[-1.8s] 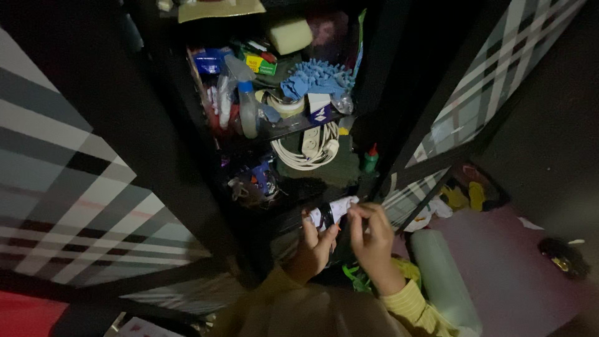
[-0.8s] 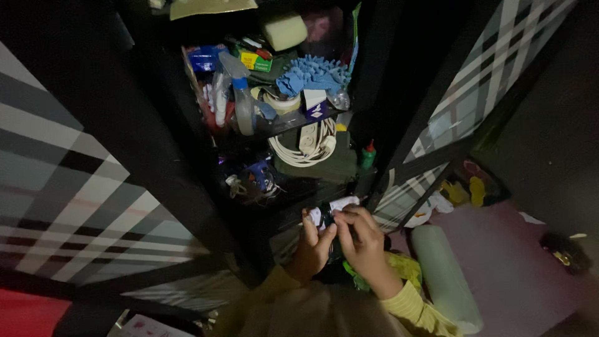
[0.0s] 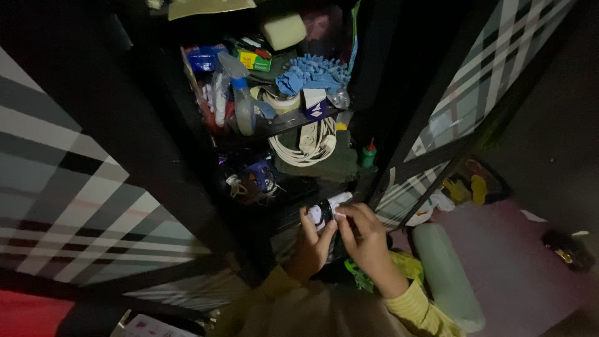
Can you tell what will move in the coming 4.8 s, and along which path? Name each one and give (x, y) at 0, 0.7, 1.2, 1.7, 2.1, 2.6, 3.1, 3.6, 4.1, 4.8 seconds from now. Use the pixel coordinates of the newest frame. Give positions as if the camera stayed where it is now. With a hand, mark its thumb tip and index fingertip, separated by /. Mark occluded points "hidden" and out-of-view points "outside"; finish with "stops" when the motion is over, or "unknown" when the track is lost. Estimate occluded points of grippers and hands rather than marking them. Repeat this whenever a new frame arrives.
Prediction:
left hand: (332, 221)/(322, 204) (331, 221)/(321, 205) (334, 219)/(331, 212) (336, 218)/(330, 203) (335, 219)/(326, 200) (335, 221)/(323, 198) (339, 224)/(330, 206) (343, 227)/(328, 206) (343, 231)/(331, 211) (336, 229)/(323, 209)
right hand: (340, 216)/(341, 208) (337, 220)/(337, 210) (343, 213)/(345, 204) (342, 217)/(343, 206) (342, 216)/(343, 206) (343, 218)/(342, 208) (349, 213)/(351, 206) (353, 211)/(352, 205) (353, 214)/(352, 208) (358, 206)/(359, 202)

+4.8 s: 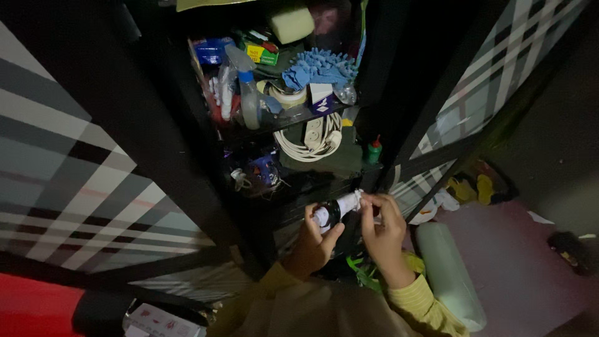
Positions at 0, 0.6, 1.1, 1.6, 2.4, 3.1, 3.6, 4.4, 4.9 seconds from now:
white glue gun wrapped in black cord: (334, 211) (329, 206) (328, 204) (331, 205) (335, 204) (362, 211) (370, 212) (364, 206) (362, 209)
small crumpled white wipe: (358, 197) (355, 197) (354, 195) (355, 197) (377, 202) (398, 207) (404, 211) (398, 204) (396, 204)
left hand: (340, 225)/(326, 204) (335, 221)/(324, 202) (334, 219)/(328, 207) (337, 219)/(329, 200) (341, 219)/(336, 202) (366, 225)/(364, 221) (374, 227)/(370, 222) (369, 222)/(367, 211) (369, 224)/(367, 218)
right hand: (363, 202)/(364, 198) (358, 202)/(361, 200) (357, 203)/(360, 200) (355, 204)/(360, 203) (351, 212)/(354, 208) (394, 216)/(398, 213) (400, 220)/(404, 218) (395, 214)/(400, 211) (396, 211)/(399, 209)

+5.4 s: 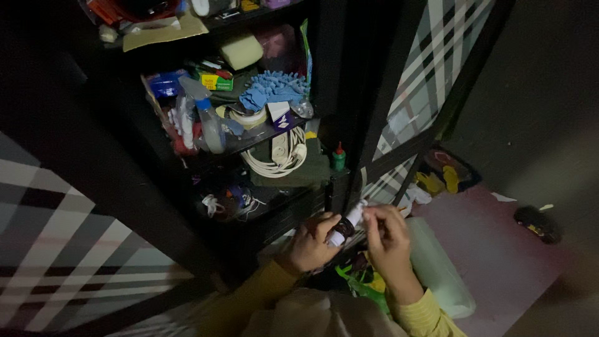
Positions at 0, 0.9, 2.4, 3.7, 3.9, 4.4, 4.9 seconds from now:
white glue gun wrapped in black cord: (344, 227) (337, 227) hidden (311, 233) (289, 238) (254, 240) (256, 232)
small crumpled white wipe: (362, 206) (347, 208) hidden (346, 203) (328, 198) hidden hidden
left hand: (346, 240)/(334, 216) (326, 228)/(339, 226) (320, 227)/(323, 226) (302, 248)/(309, 232) (288, 251)/(282, 237) (261, 250)/(248, 239) (262, 241)/(245, 236)
right hand: (366, 215)/(364, 211) (355, 216)/(353, 212) (334, 223)/(331, 214) (349, 202)/(347, 199) (333, 195)/(330, 194) (275, 192)/(271, 186) (275, 176)/(274, 170)

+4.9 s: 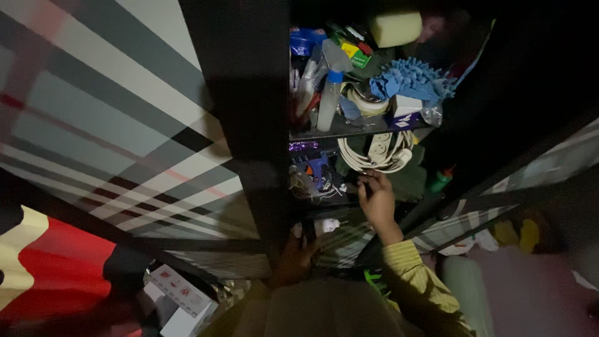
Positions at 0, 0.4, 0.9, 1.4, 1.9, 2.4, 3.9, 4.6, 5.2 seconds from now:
white glue gun wrapped in black cord: (315, 227) (312, 228) (311, 229) (320, 225) (322, 225) (325, 235) (329, 230) (317, 237) (305, 227)
purple wet wipes pack: (302, 146) (302, 146) (298, 153) (316, 185) (320, 190) (332, 196) (366, 226) (349, 224) (296, 161)
fresh white wet wipe: hidden hidden hidden hidden hidden (335, 195) (424, 237) hidden hidden
left hand: (319, 240)/(303, 226) (315, 237)/(309, 231) (308, 233)/(311, 234) (311, 207)/(324, 223) (325, 227)/(324, 204) (328, 228)/(332, 221) (341, 250)/(344, 236) (323, 239)/(331, 234) (316, 239)/(320, 235)
right hand: (361, 184)/(362, 178) (332, 173)/(333, 168) (316, 158)/(316, 154) (341, 197)/(348, 196) (331, 175)/(329, 165) (339, 203)/(340, 199) (433, 212)/(425, 205) (346, 216)/(341, 212) (303, 148)/(307, 144)

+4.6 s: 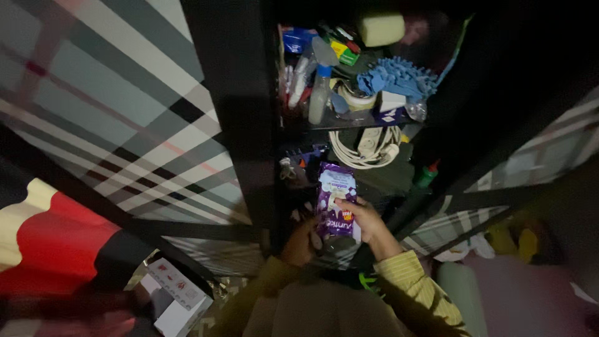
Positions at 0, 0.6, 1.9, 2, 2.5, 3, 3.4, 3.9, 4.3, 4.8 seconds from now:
white glue gun wrapped in black cord: (312, 221) (300, 211) (349, 198) (359, 204) (376, 224) (367, 228) (378, 230) stops
purple wet wipes pack: (338, 202) (294, 146) hidden hidden hidden hidden hidden hidden hidden hidden
fresh white wet wipe: hidden hidden (397, 203) (393, 217) (407, 236) (402, 231) (400, 233) (409, 233) (409, 234) (415, 233)
left hand: (317, 223)/(325, 219) (310, 222)/(314, 219) (359, 214)/(367, 212) (370, 215)/(375, 213) (396, 242)/(402, 226) (384, 235)/(388, 233) (390, 241)/(393, 220) (394, 239)/(387, 230) (392, 237)/(386, 234) (388, 236)/(387, 229)
right hand: (339, 200)/(335, 197) (300, 135)/(304, 132) (405, 203)/(410, 190) (402, 213)/(407, 207) (436, 238)/(432, 237) (410, 249)/(417, 249) (398, 244)/(406, 232) (408, 243)/(414, 240) (409, 243)/(414, 239) (416, 238)/(423, 233)

